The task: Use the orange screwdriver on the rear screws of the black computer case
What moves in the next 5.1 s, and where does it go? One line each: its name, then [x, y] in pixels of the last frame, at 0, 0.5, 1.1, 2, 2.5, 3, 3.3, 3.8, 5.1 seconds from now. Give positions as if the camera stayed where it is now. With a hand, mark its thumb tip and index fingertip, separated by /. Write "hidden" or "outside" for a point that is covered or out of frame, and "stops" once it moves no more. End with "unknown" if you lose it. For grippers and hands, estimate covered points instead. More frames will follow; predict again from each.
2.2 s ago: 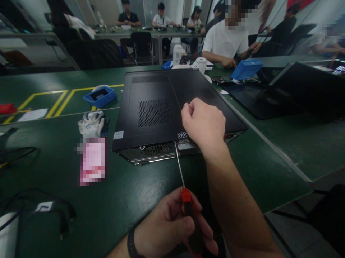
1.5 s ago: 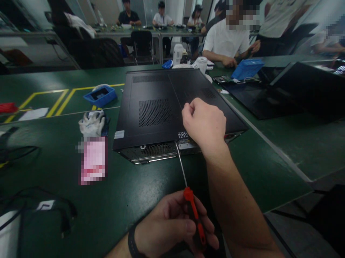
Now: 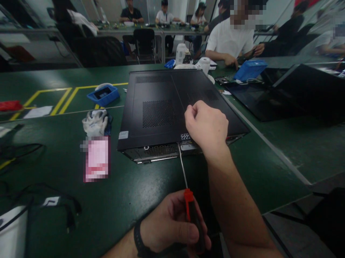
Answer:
left hand: [195, 234]/[199, 214] [196, 221]/[205, 209] [195, 219]/[205, 208] [199, 227]/[201, 210] [197, 226]/[202, 210] [198, 227]/[203, 211] [197, 222]/[204, 206] [196, 221]/[200, 210] [197, 222]/[202, 208]

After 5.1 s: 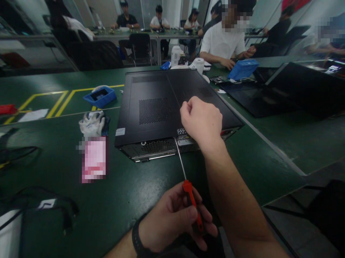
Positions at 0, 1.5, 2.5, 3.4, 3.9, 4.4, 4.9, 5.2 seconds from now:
left hand: [196, 212]/[200, 200] [199, 218]/[203, 202] [198, 217]/[201, 202] [199, 218]/[205, 201] [197, 215]/[204, 199] [200, 220]/[198, 203] [199, 220]/[202, 203] [197, 215]/[202, 200]

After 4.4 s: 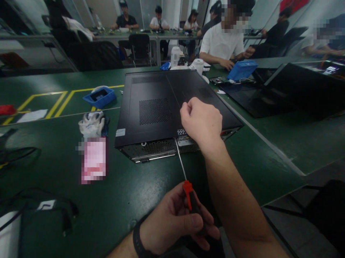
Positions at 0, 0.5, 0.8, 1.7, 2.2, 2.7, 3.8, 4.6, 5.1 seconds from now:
left hand: [200, 221]/[198, 203] [200, 220]/[203, 204] [198, 216]/[203, 200] [201, 220]/[202, 203] [200, 222]/[205, 202] [201, 222]/[205, 202] [198, 215]/[206, 201] [200, 218]/[204, 204] [199, 217]/[206, 202]

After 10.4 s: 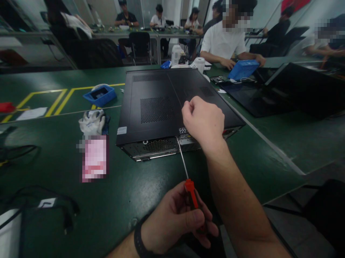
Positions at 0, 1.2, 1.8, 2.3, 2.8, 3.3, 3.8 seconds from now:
left hand: [200, 214]/[201, 203] [202, 214]/[206, 199] [201, 213]/[208, 200] [200, 213]/[208, 198] [201, 216]/[203, 204] [200, 214]/[207, 202] [198, 211]/[208, 200]

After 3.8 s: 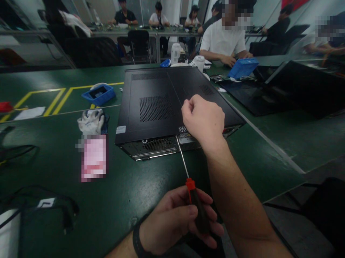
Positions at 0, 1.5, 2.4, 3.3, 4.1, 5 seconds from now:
orange and black screwdriver: [190, 184] [190, 185] [192, 187] [199, 184] [202, 181] [201, 180]
left hand: [198, 210]/[208, 199] [197, 198]/[203, 200] [203, 208]/[205, 201] [168, 145]/[170, 127] stops
right hand: [187, 102]/[189, 109] [189, 101]/[191, 109] [195, 213]/[199, 205] [209, 210]/[207, 198] [210, 208]/[217, 193] [213, 203]/[214, 191]

